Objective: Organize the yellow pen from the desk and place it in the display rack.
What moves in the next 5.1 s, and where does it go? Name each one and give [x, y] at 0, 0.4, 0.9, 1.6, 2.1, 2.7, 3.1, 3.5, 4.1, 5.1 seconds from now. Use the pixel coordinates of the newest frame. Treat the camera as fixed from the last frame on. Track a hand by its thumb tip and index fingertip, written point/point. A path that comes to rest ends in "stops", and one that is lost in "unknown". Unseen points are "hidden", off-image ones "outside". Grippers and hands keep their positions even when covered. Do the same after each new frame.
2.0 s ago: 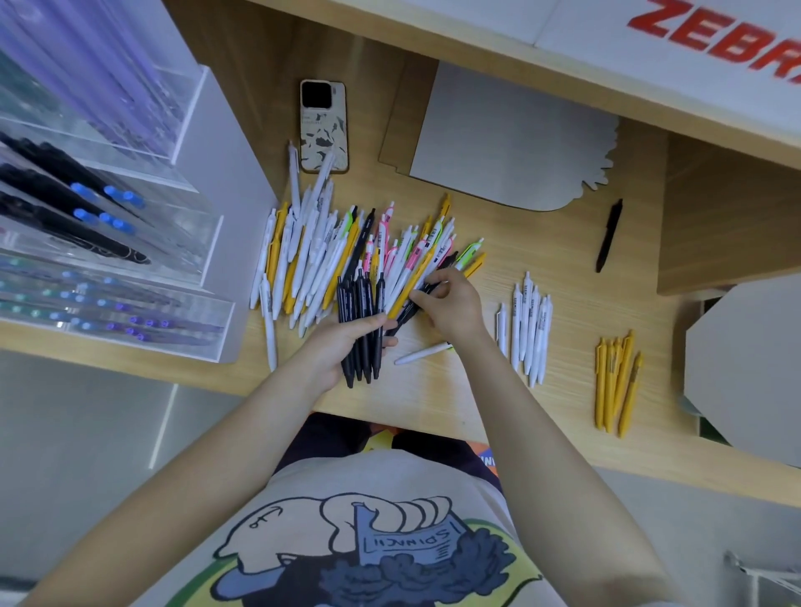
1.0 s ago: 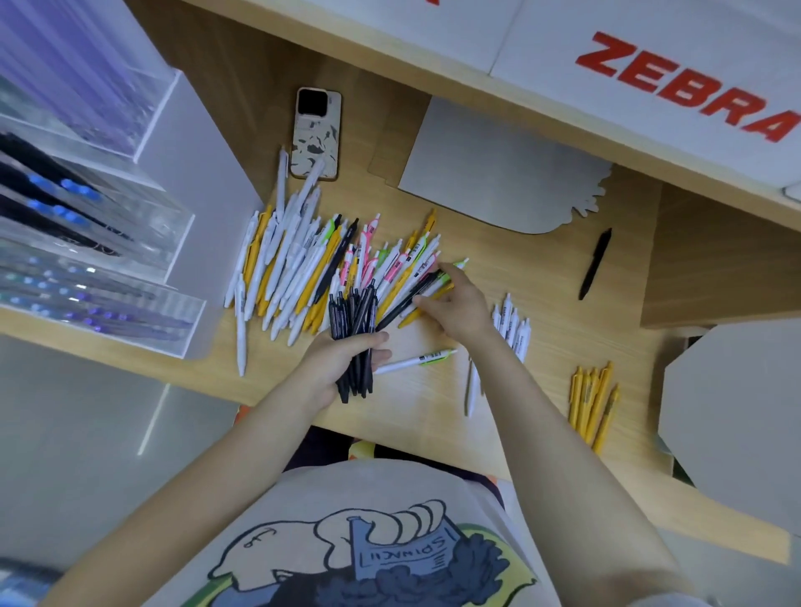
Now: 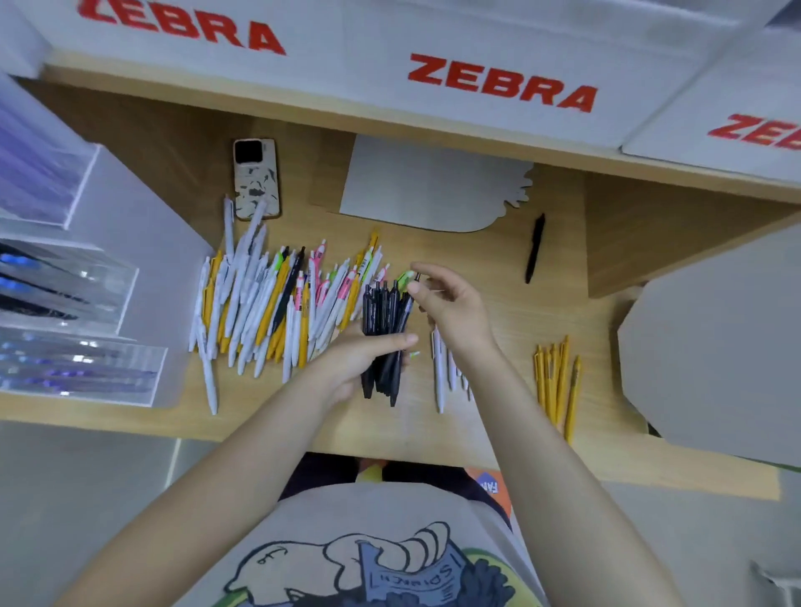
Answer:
bunch of black pens: [383, 338] [472, 313] [516, 277] [534, 249] [533, 244] [527, 249] stops
white pen with green top: [386, 370] [386, 370] [386, 370] [386, 370] [386, 370] [386, 370] [373, 371] [386, 348] [371, 344] [367, 345]
yellow pen: [389, 307] [389, 307] [389, 307] [389, 307] [389, 307] [389, 307] [389, 307] [389, 307] [389, 307] [371, 323]
left hand: [419, 338]/[407, 334] [500, 309]/[497, 303] [538, 278]/[531, 270] [531, 257]/[522, 224] [539, 262]/[526, 229] [499, 269]/[487, 235] [348, 327]/[333, 290] [328, 319]/[316, 283] [332, 315]/[318, 274] [321, 323]/[308, 275]
right hand: [410, 282]/[413, 267] [505, 304]/[490, 284] [549, 281]/[559, 260] [549, 265]/[569, 244] [543, 256]/[562, 234] [541, 278]/[556, 252] [406, 358]/[409, 347] [387, 319]/[399, 315] [354, 293]/[363, 286] [374, 293]/[384, 301]

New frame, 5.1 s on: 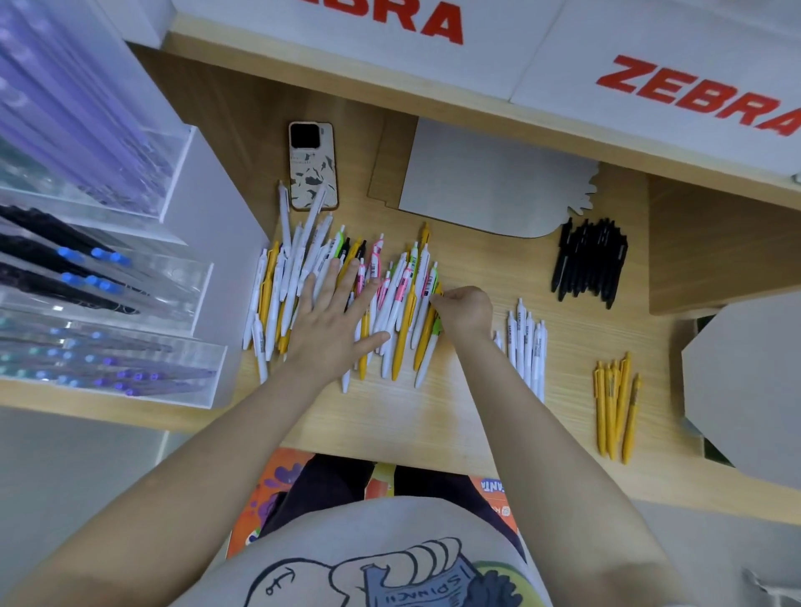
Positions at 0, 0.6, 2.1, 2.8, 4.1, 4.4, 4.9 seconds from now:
yellow pen: [427, 328] [433, 316] [369, 348] [372, 364] [381, 356] [364, 356] [344, 359]
yellow pen: [403, 334] [403, 334] [378, 357] [381, 369] [398, 370] [384, 367] [363, 372]
white pen: hidden hidden [417, 295] [382, 344] [392, 351] [376, 353] [355, 357]
white pen: hidden hidden hidden hidden [404, 347] [395, 349] [372, 358]
left hand: [386, 328]/[370, 274] [407, 323]/[387, 271] [389, 327]/[403, 329] [399, 332]/[406, 340] [412, 340]/[422, 340] [398, 348]/[407, 338] [379, 351]/[390, 342]
right hand: [435, 297]/[443, 306] [448, 285]/[451, 289] [410, 266]/[425, 258] [407, 294]/[406, 294] [414, 300]/[422, 292] [446, 291]/[453, 269] [423, 298]/[435, 270]

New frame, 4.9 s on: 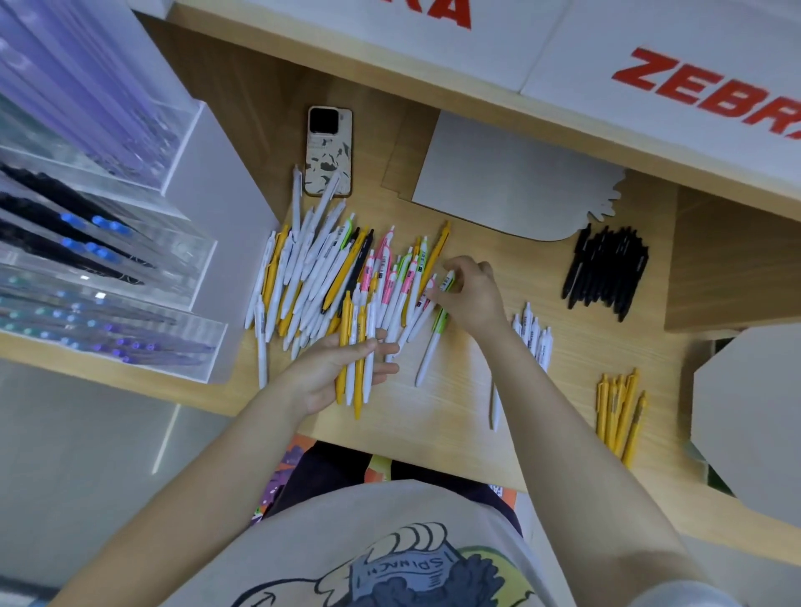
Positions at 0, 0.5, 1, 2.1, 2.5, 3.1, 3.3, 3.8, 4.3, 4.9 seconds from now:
yellow pen: [343, 348] [362, 333] [364, 332] [355, 345] [358, 345] [354, 350] [350, 343] [479, 371] [560, 414] [567, 419]
yellow pen: [359, 363] [378, 347] [378, 347] [374, 362] [379, 362] [372, 369] [367, 364] [488, 397] [568, 435] [575, 437]
white pen: [352, 347] [369, 336] [371, 334] [364, 346] [367, 345] [362, 350] [358, 343] [488, 376] [565, 420] [572, 423]
white pen: [369, 349] [387, 333] [388, 332] [383, 350] [387, 352] [380, 360] [376, 358] [502, 392] [581, 427] [589, 428]
yellow pen: [433, 259] [433, 257] [455, 285] [372, 319] [375, 319] [365, 331] [366, 329] [584, 408] [690, 467] [745, 487]
yellow pen: hidden hidden [412, 271] [412, 271] [405, 299] [394, 313] [406, 320] [572, 420] [691, 464] hidden
left hand: [377, 343]/[389, 335] [391, 326]/[402, 323] [401, 320]/[404, 322] [390, 326]/[401, 333] [393, 329]/[403, 333] [390, 337]/[397, 340] [391, 335]/[395, 335] [523, 387]/[523, 384] [598, 431]/[591, 430] [602, 432]/[602, 426]
right hand: [427, 293]/[442, 266] [416, 273]/[448, 225] [484, 252]/[489, 248] [403, 293]/[414, 236] [420, 269]/[414, 258] [403, 299]/[406, 303] [414, 298]/[417, 304] [531, 372]/[517, 377] [636, 429]/[635, 423] [648, 432]/[641, 447]

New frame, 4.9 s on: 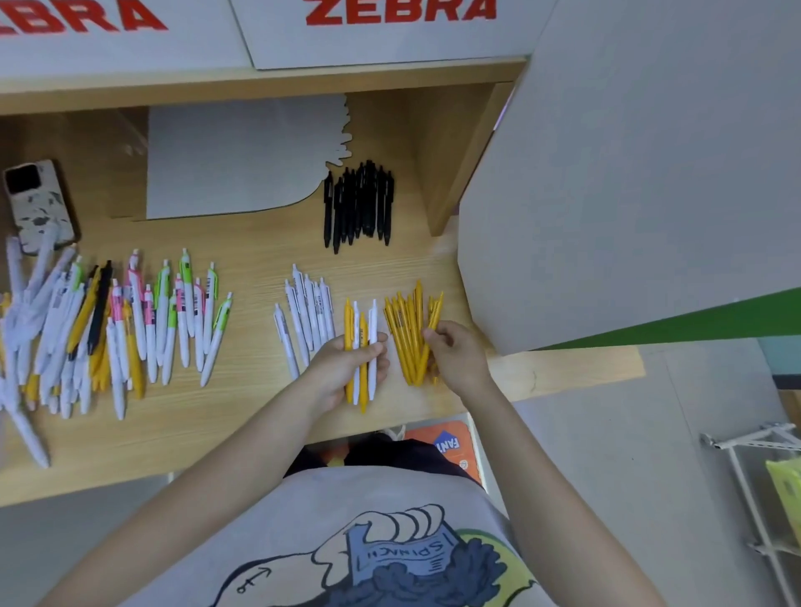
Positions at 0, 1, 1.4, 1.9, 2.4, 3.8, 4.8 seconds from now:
yellow pen: [349, 350] [374, 350] [347, 366] [370, 337] [369, 331] [261, 353] [277, 338]
yellow pen: [363, 363] [384, 367] [439, 330] [419, 359] [442, 333] hidden hidden
white pen: [355, 352] [381, 354] [355, 369] [379, 339] [377, 332] [318, 330] hidden
white pen: [373, 349] [401, 357] [364, 372] [388, 337] [387, 331] [327, 323] hidden
left hand: [382, 348]/[387, 342] [408, 356]/[414, 358] [375, 367]/[382, 368] [410, 332]/[406, 332] [399, 321]/[401, 323] [273, 335]/[280, 339] [289, 322]/[297, 325]
right hand: [425, 329]/[425, 345] [399, 328]/[396, 338] [449, 291]/[440, 291] [413, 350]/[413, 337] [442, 349]/[441, 345] [320, 336]/[336, 348] [325, 330]/[347, 321]

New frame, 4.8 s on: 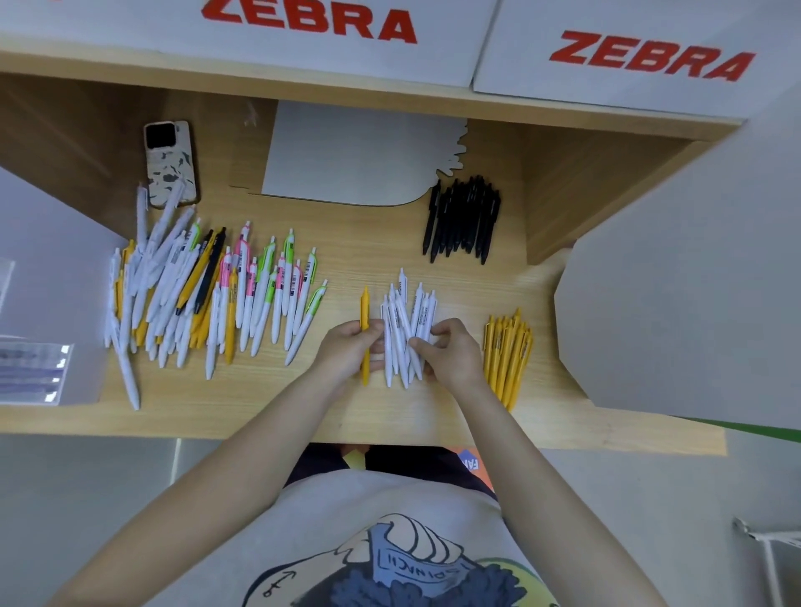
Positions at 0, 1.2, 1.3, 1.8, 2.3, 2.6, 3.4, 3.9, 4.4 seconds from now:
yellow pen: hidden [232, 318] [232, 318] [232, 318] [232, 318] [233, 318] [185, 311] [155, 355] [176, 299]
white pen: hidden hidden hidden hidden hidden hidden hidden [212, 330] [167, 325]
left hand: [381, 322]/[386, 327] [442, 346]/[436, 304] [437, 344]/[432, 305] [396, 332]/[383, 292] [179, 327]/[160, 287] [179, 324]/[161, 283] [177, 320]/[189, 328] [156, 339]/[170, 339] [169, 306]/[192, 316]
right hand: [412, 337]/[433, 332] [482, 355]/[513, 324] [479, 353]/[503, 319] [461, 340]/[477, 309] [266, 306]/[272, 308] [215, 296]/[228, 255] [188, 277]/[191, 269] [212, 296]/[226, 282] [169, 272]/[193, 266]

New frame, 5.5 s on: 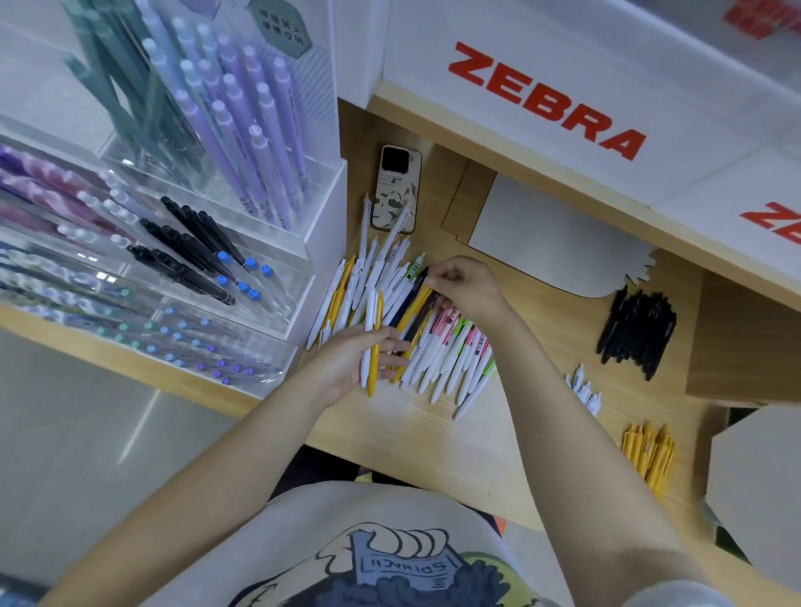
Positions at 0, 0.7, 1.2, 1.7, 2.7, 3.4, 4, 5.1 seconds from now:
yellow pen: [376, 344] [389, 372] [359, 363] [353, 357] [363, 358] [361, 362] [367, 361] [356, 367]
white pen: [368, 338] [405, 330] [354, 347] [344, 348] [358, 344] [356, 348] [360, 356] [347, 356]
yellow pen: [414, 308] [400, 361] [364, 353] [360, 342] [374, 337] [371, 339] hidden hidden
black pen: [421, 318] [406, 365] [368, 371] [361, 371] [378, 368] [373, 365] [380, 380] [366, 392]
white pen: hidden hidden hidden [404, 324] [389, 363] [384, 363] [389, 374] [374, 383]
yellow pen: hidden hidden [413, 339] [413, 339] [413, 339] [433, 342] [377, 359] [363, 360]
yellow pen: hidden hidden hidden hidden hidden [414, 336] [414, 335] [373, 363]
left hand: [391, 329]/[401, 336] [426, 357]/[425, 362] [389, 358]/[391, 353] [380, 342]/[384, 349] [394, 351]/[396, 340] [395, 353]/[397, 350] [403, 361]/[403, 361] [395, 367]/[392, 372]
right hand: [429, 281]/[433, 279] [422, 318]/[423, 313] [429, 292]/[437, 272] [421, 286]/[421, 286] [422, 315]/[429, 276] [460, 297]/[456, 289] [423, 326]/[432, 296] [421, 317]/[422, 302]

